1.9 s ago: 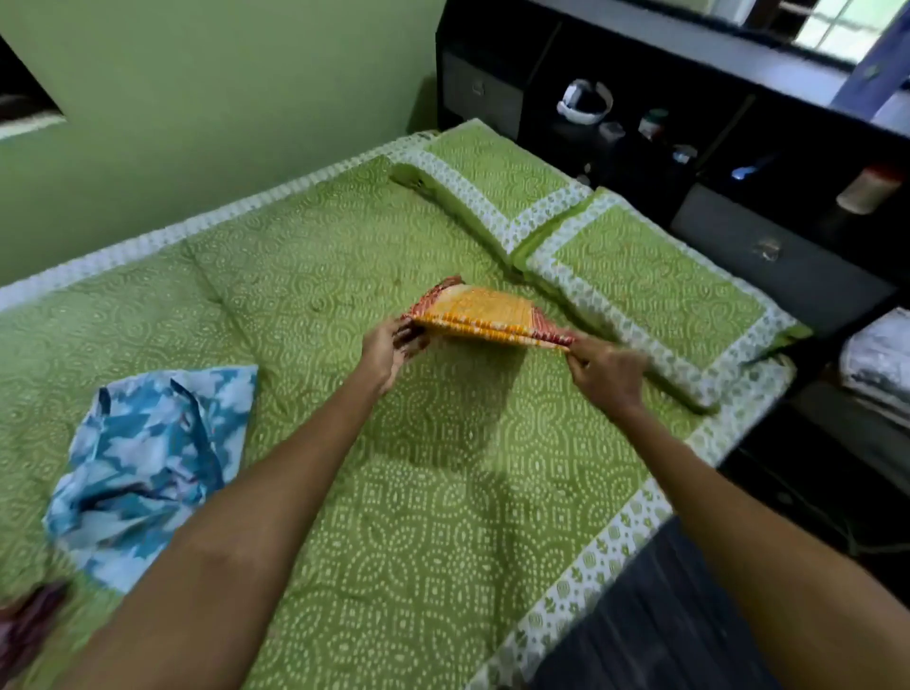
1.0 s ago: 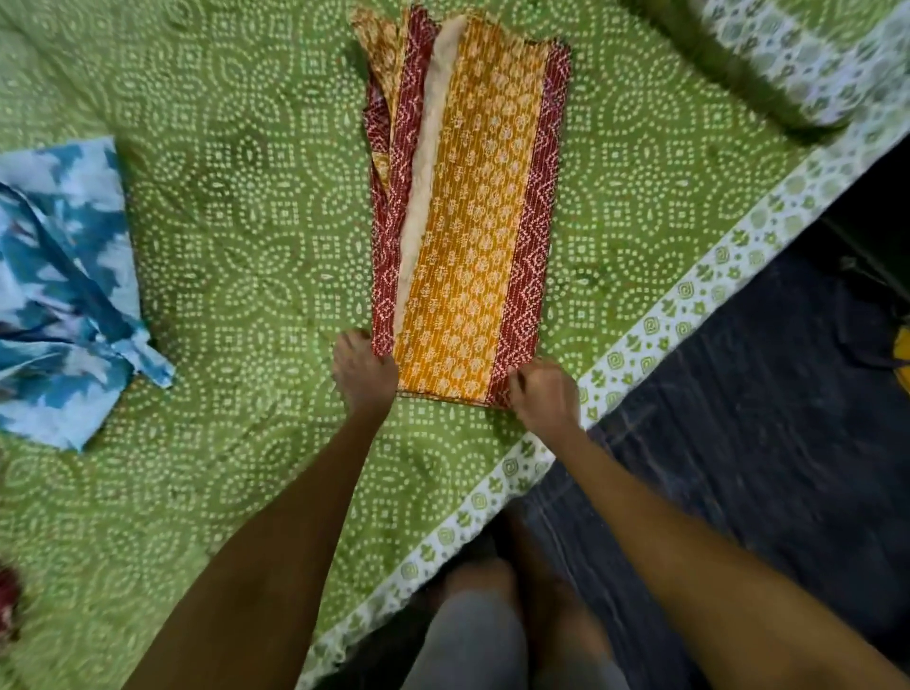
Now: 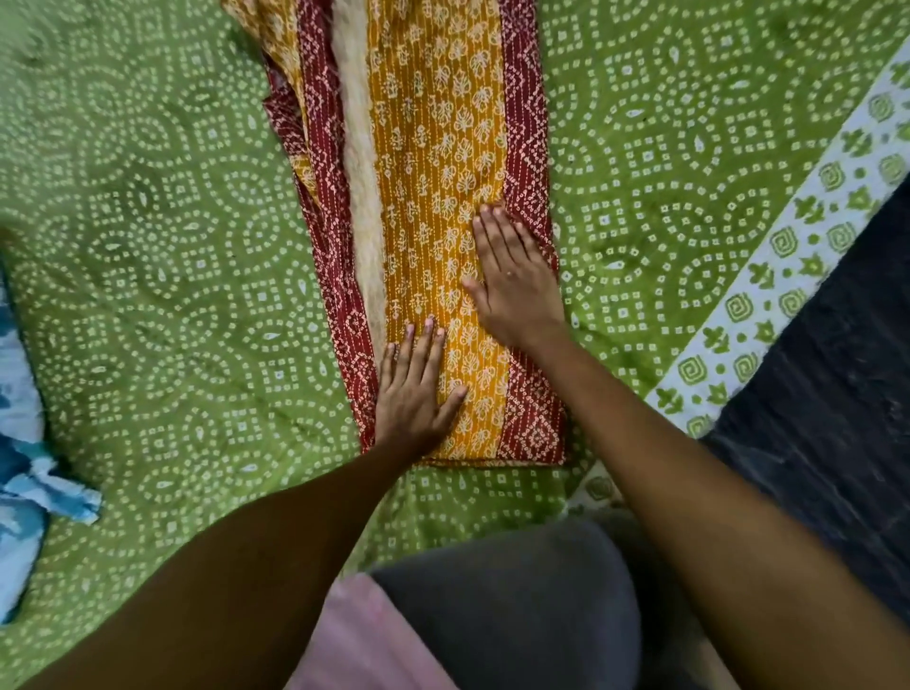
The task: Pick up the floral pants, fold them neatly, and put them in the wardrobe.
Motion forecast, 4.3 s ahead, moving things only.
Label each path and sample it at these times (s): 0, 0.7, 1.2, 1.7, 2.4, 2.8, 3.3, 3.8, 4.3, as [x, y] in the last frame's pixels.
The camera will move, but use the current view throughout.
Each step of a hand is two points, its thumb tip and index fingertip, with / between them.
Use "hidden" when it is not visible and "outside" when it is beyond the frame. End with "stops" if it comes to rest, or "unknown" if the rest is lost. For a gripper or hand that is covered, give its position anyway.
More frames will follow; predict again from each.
orange and maroon patterned garment: [434, 206] [414, 241] [406, 239] [423, 222] [425, 230] [431, 225] [427, 223] [404, 240] [408, 245]
left hand: [462, 376]/[432, 325] [450, 376]/[422, 313] [301, 202]/[302, 187] [332, 131]/[364, 162] [302, 112]/[289, 132] [322, 170]/[321, 178] [300, 141]/[335, 147] [205, 176]/[237, 172] [54, 54]/[87, 47]
right hand: [468, 268]/[488, 211] [488, 352]/[543, 313] [319, 290]/[352, 241] [406, 261]/[404, 258] [415, 266]/[419, 260] [435, 265]/[434, 259] [439, 272]/[442, 262] [437, 274]/[423, 269] [436, 276]/[424, 270]

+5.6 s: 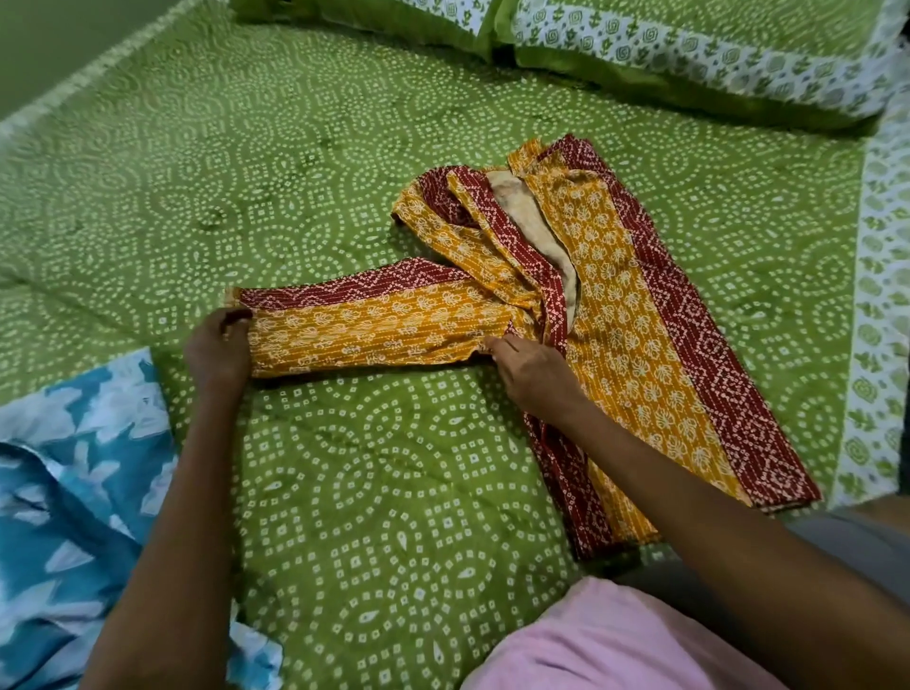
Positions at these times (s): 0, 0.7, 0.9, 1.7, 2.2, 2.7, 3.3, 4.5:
orange and maroon patterned garment: [583, 324] [595, 319] [596, 318] [586, 327] [583, 335] [585, 334] [581, 330] [599, 352]
left hand: [239, 325]/[237, 315] [492, 276]/[485, 275] [495, 226]/[471, 244] [293, 304]/[294, 303] [268, 340]/[262, 350] [263, 329]/[224, 317] [567, 389]/[553, 363] [585, 417]/[552, 398]
right hand: [499, 356]/[487, 344] [550, 325]/[559, 296] [561, 329]/[566, 296] [493, 321]/[493, 296] [499, 357]/[489, 338] [496, 364]/[481, 337] [670, 455]/[657, 436] [604, 541]/[609, 535]

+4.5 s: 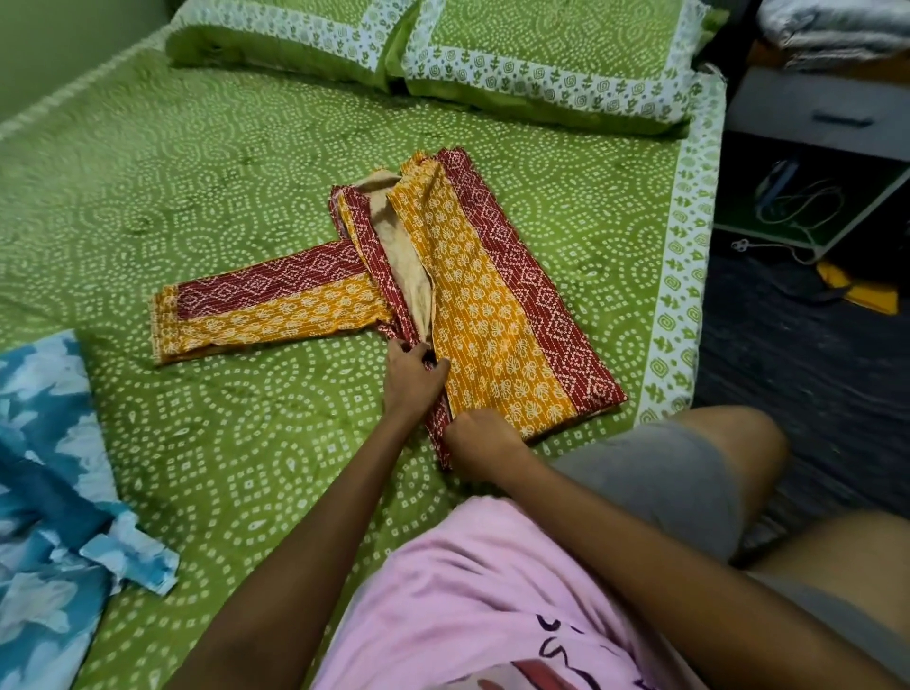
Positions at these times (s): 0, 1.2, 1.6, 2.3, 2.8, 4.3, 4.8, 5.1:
orange and maroon patterned garment: [449, 299] [449, 293] [448, 291] [446, 287] [444, 294] [438, 292] [427, 283] [426, 286]
left hand: [448, 356]/[427, 348] [375, 213]/[342, 193] [328, 200]/[317, 186] [366, 173]/[364, 175] [346, 199]/[343, 208] [344, 206]/[339, 205] [399, 269]/[407, 262] [415, 353]/[421, 350]
right hand: [455, 445]/[462, 442] [409, 300]/[428, 272] [423, 281]/[431, 282] [402, 234]/[408, 243] [395, 271]/[396, 264] [391, 311]/[389, 297] [429, 391]/[436, 378] [438, 431]/[450, 407]

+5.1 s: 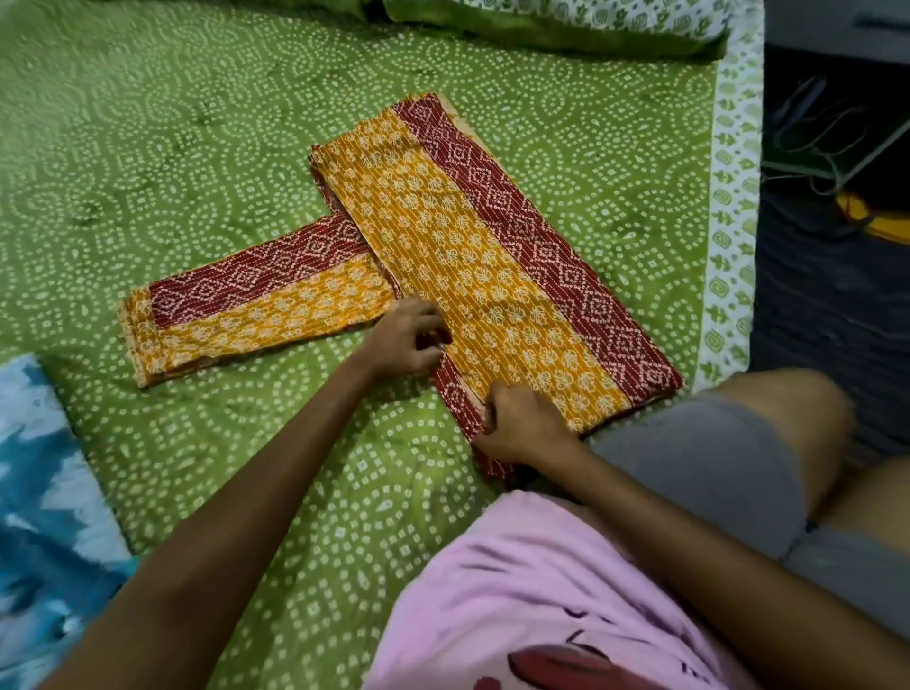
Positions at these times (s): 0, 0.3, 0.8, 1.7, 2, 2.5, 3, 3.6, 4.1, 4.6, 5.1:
orange and maroon patterned garment: [448, 270] [452, 280] [455, 287] [458, 272] [462, 271] [461, 273] [459, 265] [460, 266] [455, 274] [468, 277] [473, 286]
left hand: [443, 350]/[444, 341] [437, 367]/[450, 352] [452, 355]/[449, 354] [557, 283]/[572, 253] [500, 195]/[508, 172] [454, 143]/[451, 119] [385, 186]/[372, 160] [254, 286]/[224, 260] [181, 298]/[179, 314] [437, 252]/[388, 205] [415, 295]/[402, 240]
right hand: [479, 437]/[489, 409] [496, 437]/[503, 423] [484, 438]/[488, 440] [536, 305]/[580, 269] [535, 304]/[580, 278] [536, 303]/[581, 278] [473, 280]/[514, 248] [343, 298]/[364, 249] [221, 376]/[242, 295] [485, 221]/[483, 217] [527, 210]/[537, 203]

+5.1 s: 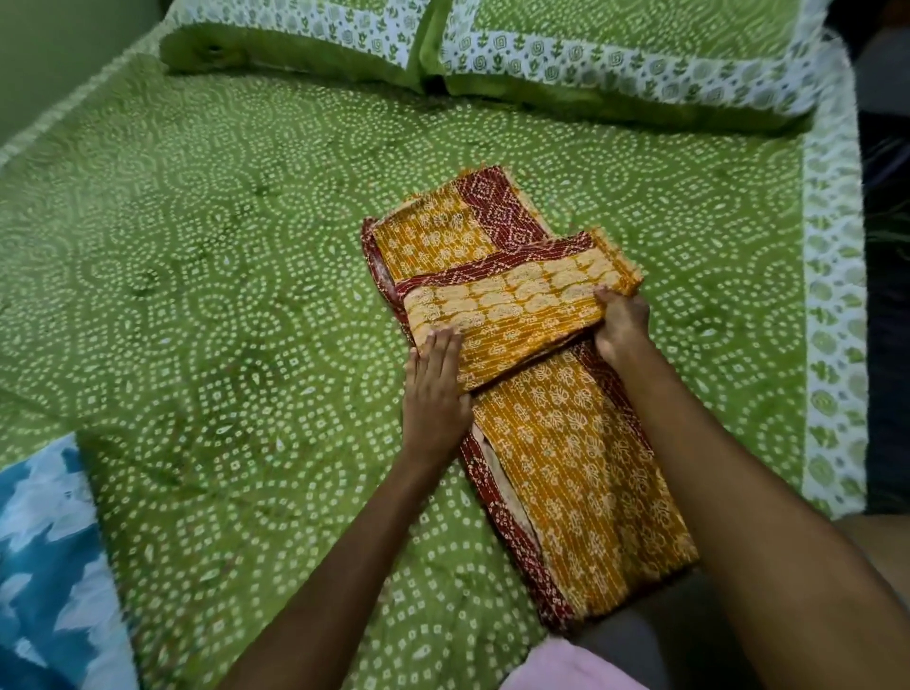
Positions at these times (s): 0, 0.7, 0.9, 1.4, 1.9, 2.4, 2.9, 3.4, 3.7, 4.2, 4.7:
orange and maroon patterned garment: [526, 377] [526, 377] [523, 376] [521, 373] [518, 369] [525, 369] [557, 392] [551, 359] [519, 328] [508, 316] [498, 314]
left hand: [464, 387]/[453, 328] [537, 336]/[508, 287] [509, 279]/[511, 274] [555, 240]/[536, 252] [574, 295]/[582, 265] [579, 362]/[565, 315] [557, 563]/[569, 509] [523, 505]/[541, 496] [492, 413]/[461, 417] [479, 396]/[465, 408] [479, 389]/[466, 411]
right hand: [588, 295]/[599, 285] [604, 283]/[607, 273] [560, 315]/[551, 277] [599, 336]/[567, 306] [567, 329]/[573, 296] [607, 394]/[619, 347] [781, 502]/[715, 464] [722, 417]/[697, 406] [638, 349]/[632, 355] [643, 315]/[638, 316] [646, 336]/[650, 340]

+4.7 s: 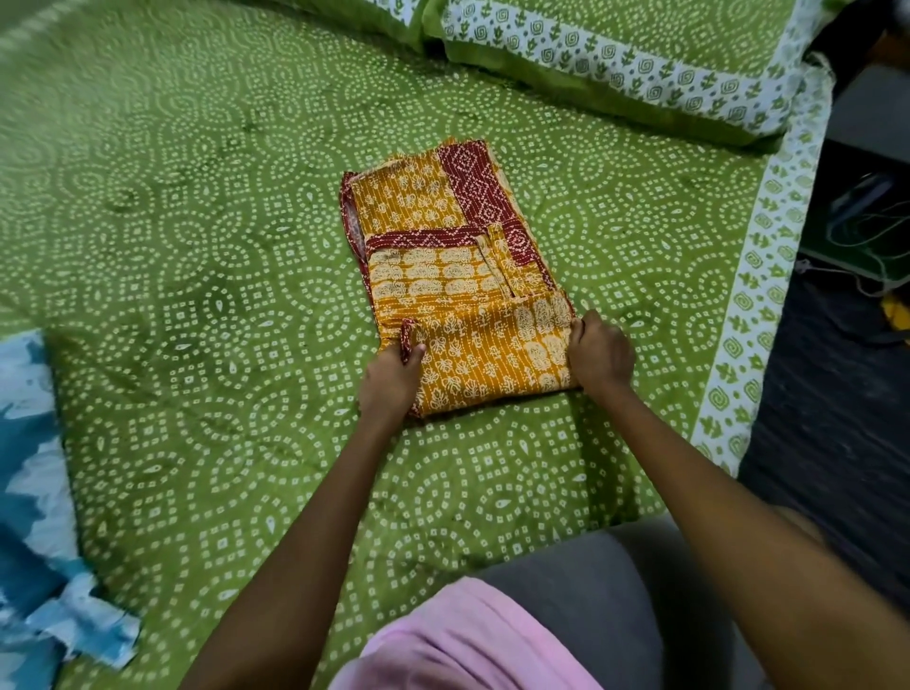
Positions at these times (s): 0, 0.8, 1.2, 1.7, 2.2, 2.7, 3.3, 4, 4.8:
orange and maroon patterned garment: [451, 279] [457, 304] [453, 306] [456, 307] [452, 293] [443, 284] [443, 310] [448, 305] [443, 300]
left hand: [421, 344]/[409, 364] [480, 390]/[463, 347] [388, 393]/[404, 351] [385, 392]/[413, 348] [379, 350]/[389, 353] [379, 321]/[356, 331] [383, 326]/[364, 346] [454, 331]/[439, 289] [377, 363]/[383, 328]
right hand: [580, 319]/[586, 324] [478, 395]/[491, 348] [538, 388]/[543, 342] [581, 409]/[554, 357] [568, 344]/[557, 337] [532, 300]/[535, 296] [532, 316]/[541, 342] [463, 323]/[480, 285] [529, 373]/[534, 331]

